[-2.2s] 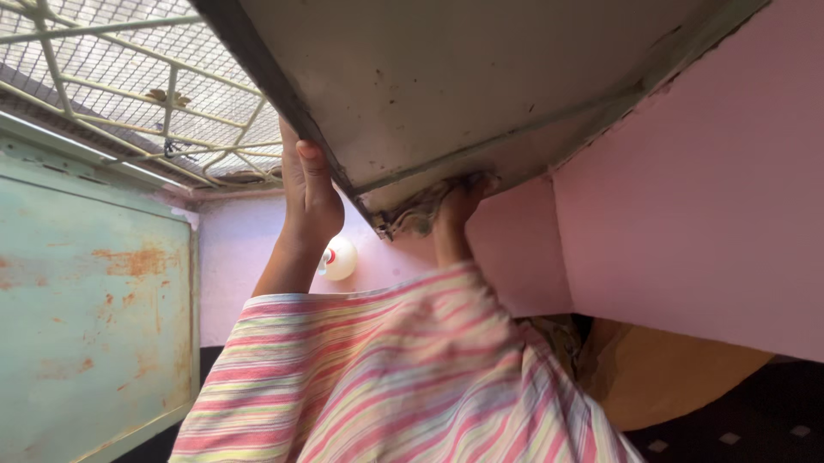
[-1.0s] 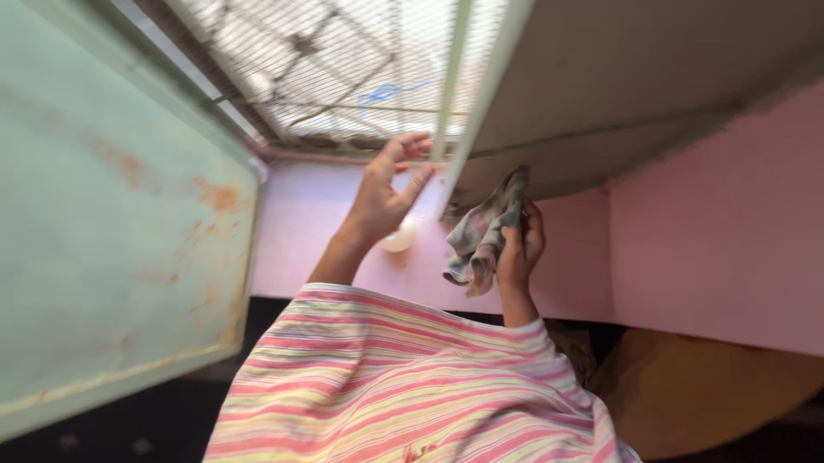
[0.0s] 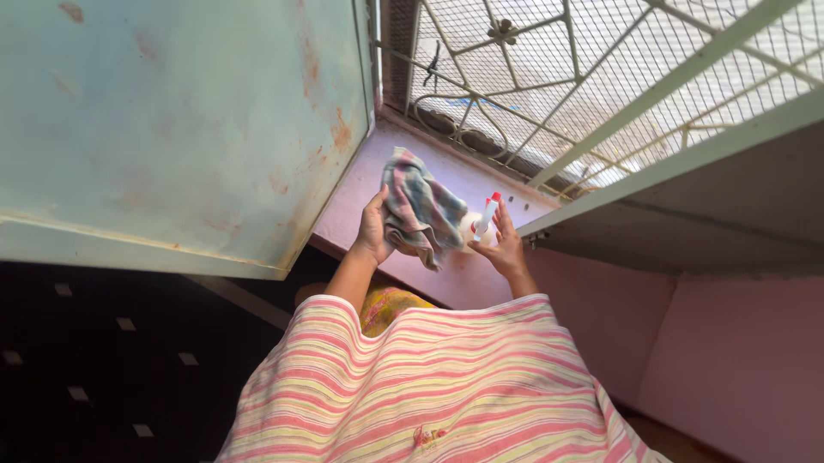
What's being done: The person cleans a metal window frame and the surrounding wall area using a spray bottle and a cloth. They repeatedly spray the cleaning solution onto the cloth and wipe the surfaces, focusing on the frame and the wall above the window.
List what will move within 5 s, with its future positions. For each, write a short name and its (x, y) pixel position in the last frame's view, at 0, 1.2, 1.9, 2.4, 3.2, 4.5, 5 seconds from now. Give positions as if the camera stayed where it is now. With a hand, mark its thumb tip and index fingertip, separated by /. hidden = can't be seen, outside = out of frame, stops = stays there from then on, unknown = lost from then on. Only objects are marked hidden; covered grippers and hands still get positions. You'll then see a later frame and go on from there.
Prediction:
checked cleaning cloth: (420, 208) (421, 189) (422, 194) (428, 199) (421, 204) (407, 210) (422, 175)
white spray bottle with red nozzle: (480, 225) (502, 209) (499, 215) (504, 217) (495, 217) (471, 231) (466, 205)
pale green rusty metal window shutter: (180, 135) (180, 135) (180, 135) (180, 135) (180, 135) (180, 135) (243, 19)
left hand: (384, 185)/(408, 182) (412, 193)/(417, 189) (413, 195)/(422, 190) (417, 200)/(426, 196) (406, 203)/(416, 200) (385, 211)/(390, 195) (343, 185)/(347, 164)
right hand: (470, 243)/(503, 200) (486, 227)/(462, 199) (475, 229)/(462, 210) (478, 229)/(464, 214) (471, 227)/(458, 209) (456, 235)/(463, 216) (446, 182)/(446, 164)

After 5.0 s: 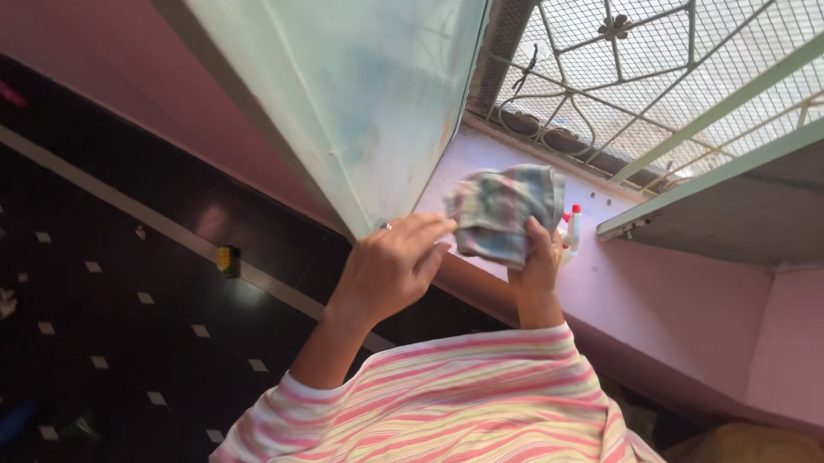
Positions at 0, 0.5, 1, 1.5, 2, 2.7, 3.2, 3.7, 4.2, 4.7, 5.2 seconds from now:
checked cleaning cloth: (505, 212) (401, 156) (493, 37) (455, 85) (453, 142) (527, 170) (544, 246) (642, 311) (540, 338) (497, 358) (452, 369)
pale green rusty metal window shutter: (348, 96) (342, 44) (335, 16) (314, 8) (331, 48) (478, 176) (540, 222) (549, 316) (579, 339) (616, 357) (630, 368)
left hand: (444, 248)/(447, 226) (351, 184)/(268, 131) (353, 202)/(286, 154) (349, 191)/(277, 145) (352, 192)/(285, 143) (443, 201)/(475, 178) (460, 202)/(532, 229) (535, 248)/(587, 283) (566, 292)/(597, 322) (622, 319)/(629, 336) (645, 326)/(649, 345)
right hand: (533, 221)/(529, 200) (389, 201)/(411, 151) (481, 45)/(510, 21) (436, 116)/(455, 88) (453, 128)/(467, 122) (506, 201)/(535, 173) (516, 241)/(557, 247) (668, 299)/(761, 336) (522, 333)/(551, 330) (500, 353)/(517, 348) (460, 359)/(469, 357)

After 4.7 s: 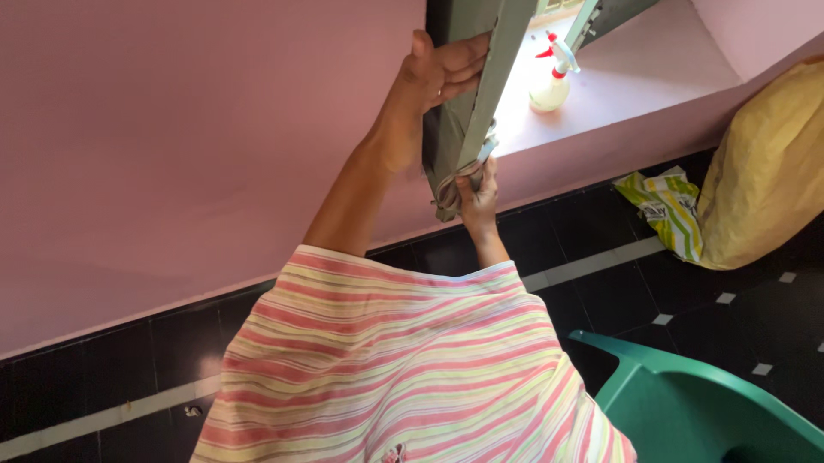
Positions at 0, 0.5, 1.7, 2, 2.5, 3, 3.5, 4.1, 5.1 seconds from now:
checked cleaning cloth: (463, 177) (463, 214) (355, 177) (306, 112) (431, 23) (376, 62) (359, 59) (355, 29) (345, 35)
white spray bottle with red nozzle: (551, 85) (551, 85) (551, 85) (551, 85) (551, 85) (551, 85) (440, 2) outside (332, 24)
pale green rusty metal window shutter: (470, 84) (501, 76) (1, 35) outside stops
left hand: (405, 47)/(492, 36) (436, 23)/(519, 20) (154, 117)/outside (253, 175)/(97, 205) (337, 78)/(368, 57) (311, 64)/(334, 29) (355, 45)/(371, 31) (315, 36)/(335, 11) (322, 38)/(334, 12)
right hand: (457, 173)/(474, 149) (458, 203)/(470, 190) (313, 109)/(312, 117) (311, 125)/(305, 130) outside (468, 14)/outside (458, 18)/outside (459, 10)/outside (443, 30)/(410, 18)

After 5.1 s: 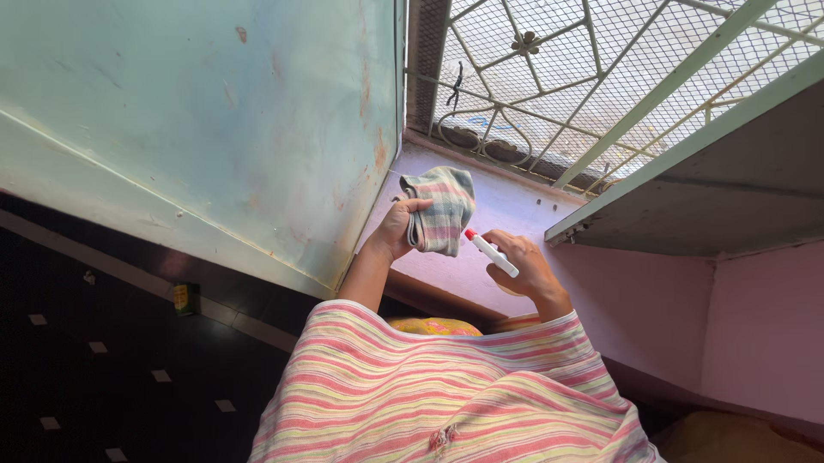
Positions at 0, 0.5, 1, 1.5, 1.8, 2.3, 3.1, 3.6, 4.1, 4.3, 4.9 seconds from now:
checked cleaning cloth: (439, 210) (439, 212) (433, 218) (429, 208) (419, 202) (426, 193) (442, 177) (359, 99) (397, 110) (377, 60) (417, 101)
white spray bottle with red nozzle: (502, 264) (504, 265) (503, 262) (490, 244) (489, 242) (506, 203) stops
pale green rusty metal window shutter: (212, 129) (212, 129) (212, 129) (212, 129) (212, 129) (212, 129) (199, 24) outside outside outside outside
left hand: (428, 199)/(444, 193) (426, 195)/(447, 195) (418, 197)/(441, 198) (412, 192)/(431, 189) (407, 191)/(422, 182) (413, 185)/(430, 173) (361, 176)/(361, 146) (344, 173)/(352, 121) (343, 142)/(355, 116) (341, 148)/(353, 123) (290, 155)/(314, 147)
right hand: (491, 266)/(481, 242) (487, 266)/(481, 244) (479, 261)/(474, 238) (470, 231)/(482, 206) (475, 235)/(503, 214) (511, 239)/(525, 214) (448, 188)/(457, 168) (298, 176)/(335, 92) (406, 92)/(397, 84) (363, 90)/(382, 54) (420, 79)/(437, 58)

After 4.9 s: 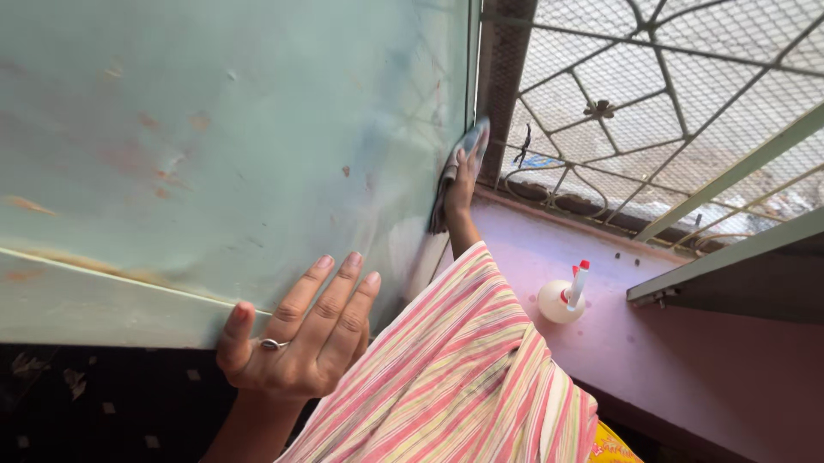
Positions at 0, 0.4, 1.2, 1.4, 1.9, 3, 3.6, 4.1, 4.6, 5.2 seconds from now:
checked cleaning cloth: (460, 167) (421, 277) (448, 379) (440, 390) (654, 295) (513, 369) (490, 391) (524, 404) (654, 348) outside
pale green rusty metal window shutter: (232, 174) (247, 166) (484, 226) (483, 223) (555, 222) (545, 270) (528, 272) (457, 102) stops
left hand: (348, 290)/(369, 275) (384, 280)/(395, 266) (589, 352)/(585, 356) (591, 362)/(587, 368) (632, 417)/(699, 417) (442, 429)/(461, 346) (453, 424)/(454, 413) (487, 459)/(491, 441) (596, 385)/(601, 361) (683, 264)/(687, 239)
right hand: (462, 148)/(476, 125) (436, 222)/(440, 204) (482, 325)/(463, 310) (474, 352)/(454, 340) (521, 366)/(531, 327) (469, 374)/(479, 362) (461, 393)/(469, 388) (526, 398)/(536, 383) (662, 347)/(669, 334) outside

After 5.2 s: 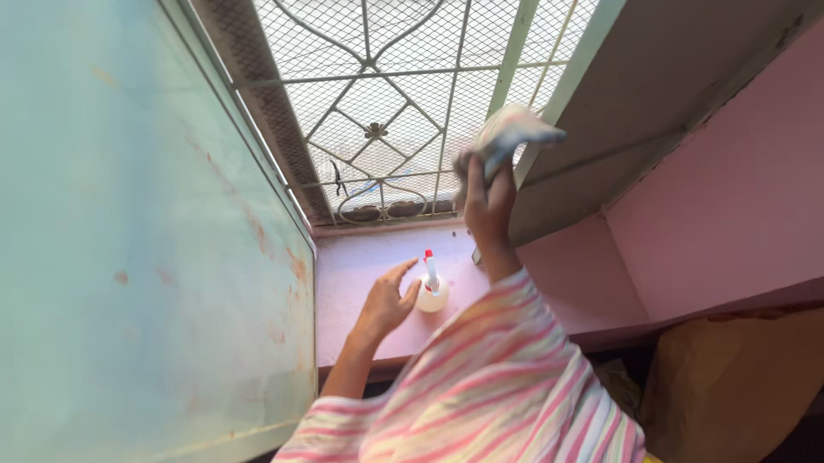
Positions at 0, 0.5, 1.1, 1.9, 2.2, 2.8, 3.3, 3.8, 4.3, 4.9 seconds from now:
checked cleaning cloth: (505, 139) outside (481, 138) (495, 85) (482, 79) (457, 184) (461, 198) (460, 193) (464, 198) (492, 216)
metal window shutter with dark grey face: (644, 103) (644, 103) (644, 103) (644, 103) (644, 103) (644, 103) (639, 94) (619, 99) (608, 111) (600, 126)
left hand: (417, 281)/(413, 257) (412, 200)/(412, 176) (364, 180)/(367, 162) (388, 83)/(402, 62) (389, 91)/(400, 57) (448, 205)/(457, 152) (461, 215)/(445, 171) (461, 209)/(440, 169) (466, 212)/(445, 174) (493, 217)/(479, 166)
right hand: (472, 158)/(482, 140) outside (456, 147)/(463, 129) (483, 87)/(488, 70) (457, 94)/(466, 70) (452, 186)/(457, 173) (533, 163)/(538, 158) (527, 125)/(532, 123) (523, 120)/(527, 119) (498, 221)/(507, 190)

